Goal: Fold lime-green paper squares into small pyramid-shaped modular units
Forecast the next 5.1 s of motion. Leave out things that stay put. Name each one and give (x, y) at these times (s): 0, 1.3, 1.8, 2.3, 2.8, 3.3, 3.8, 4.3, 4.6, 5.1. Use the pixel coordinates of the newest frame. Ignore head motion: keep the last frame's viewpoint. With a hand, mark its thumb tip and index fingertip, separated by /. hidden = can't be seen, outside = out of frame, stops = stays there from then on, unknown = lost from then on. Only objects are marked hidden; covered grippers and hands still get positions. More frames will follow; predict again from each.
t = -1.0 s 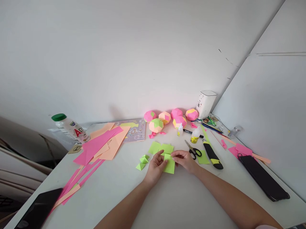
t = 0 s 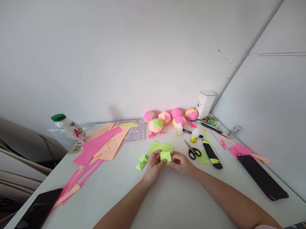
left hand: (166, 159)/(162, 151) (169, 163)/(169, 155) (170, 163)/(170, 155) (171, 164)/(173, 158) (171, 163)/(174, 161) (171, 164)/(173, 160) (171, 163)/(174, 159) (170, 163)/(173, 160) stops
right hand: (170, 164)/(169, 163) (171, 161)/(172, 162) (172, 160)/(172, 162) (172, 159)/(175, 160) (172, 160)/(171, 157) (173, 159)/(171, 158) (173, 159)/(171, 158) (173, 159)/(172, 159) (173, 159)/(173, 159) (174, 157)/(174, 159)

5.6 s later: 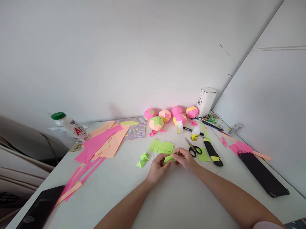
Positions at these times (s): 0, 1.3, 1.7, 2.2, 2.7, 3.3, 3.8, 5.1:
lime-green creased paper square: (169, 159) (171, 164) (170, 165) (170, 164) stops
left hand: (171, 161)/(172, 157) (170, 158)/(168, 161) (170, 159)/(168, 162) (170, 159)/(168, 161) (170, 160)/(168, 163) (169, 158)/(165, 162) (166, 156)/(164, 160) (166, 155)/(167, 159)

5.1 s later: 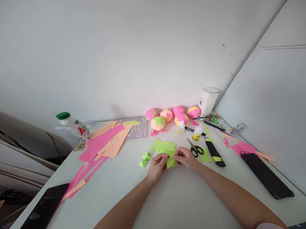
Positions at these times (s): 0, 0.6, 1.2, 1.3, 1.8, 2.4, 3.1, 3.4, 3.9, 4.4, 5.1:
left hand: (168, 155)/(169, 159) (172, 160)/(171, 151) (172, 161)/(174, 154) (172, 161)/(173, 153) (173, 159)/(174, 156) (172, 160)/(175, 157) (172, 159)/(172, 161) (173, 159)/(172, 159) (171, 157)/(170, 155) (171, 157)/(170, 157) (171, 156)/(168, 159)
right hand: (174, 157)/(174, 155) (172, 160)/(177, 162) (172, 161)/(177, 163) (172, 161)/(176, 163) (173, 159)/(175, 157) (174, 157)/(173, 156) (174, 155)/(175, 158) (173, 158)/(172, 157) (173, 157)/(171, 157) (173, 158)/(172, 159) (173, 158)/(173, 160)

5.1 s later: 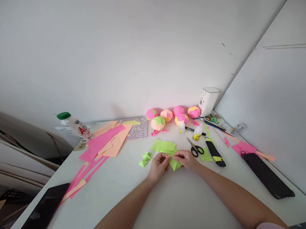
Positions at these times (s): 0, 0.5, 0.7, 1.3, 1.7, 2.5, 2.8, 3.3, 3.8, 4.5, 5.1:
lime-green creased paper square: (174, 163) (175, 165) (175, 166) (175, 165) (173, 164) (170, 159) (169, 159) stops
left hand: (171, 156)/(168, 159) (172, 158)/(169, 159) (173, 159)/(170, 161) (174, 160)/(171, 162) (171, 158)/(168, 160) (167, 153)/(167, 151) (169, 155)/(167, 151) (172, 160)/(169, 155) stops

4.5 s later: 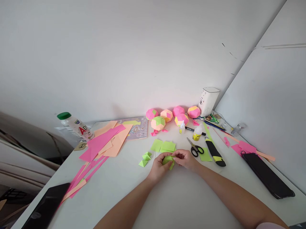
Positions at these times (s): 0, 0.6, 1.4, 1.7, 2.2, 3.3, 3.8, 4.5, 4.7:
lime-green creased paper square: (168, 162) (168, 161) (170, 160) (170, 161) (170, 162) (172, 157) (171, 156) (172, 158) (172, 159)
left hand: (173, 160)/(172, 155) (172, 159)/(170, 154) (172, 159)/(171, 154) (171, 158)/(171, 158) (172, 158)/(171, 160) (171, 157)/(168, 161) (171, 156)/(167, 162) (173, 159)/(172, 154) (173, 159)/(173, 154)

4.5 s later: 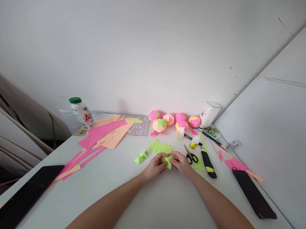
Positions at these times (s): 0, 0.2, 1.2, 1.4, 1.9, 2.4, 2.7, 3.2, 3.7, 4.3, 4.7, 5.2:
left hand: (169, 161)/(168, 158) (169, 162)/(168, 158) (168, 161)/(168, 157) (168, 160)/(168, 157) (167, 158)/(166, 156) (168, 158)/(166, 160) (167, 160)/(165, 162) (168, 159)/(165, 162) (164, 154)/(162, 160) (164, 154)/(162, 161) (166, 157)/(165, 161) (163, 153)/(162, 161)
right hand: (170, 159)/(168, 156) (170, 159)/(169, 157) (169, 159)/(168, 157) (169, 159)/(168, 157) (168, 163)/(166, 157) (169, 161)/(167, 160) (169, 161)/(168, 161) (168, 162)/(169, 163) (172, 157)/(173, 158) (171, 162)/(166, 162) (171, 163)/(166, 159) (169, 164)/(166, 157)

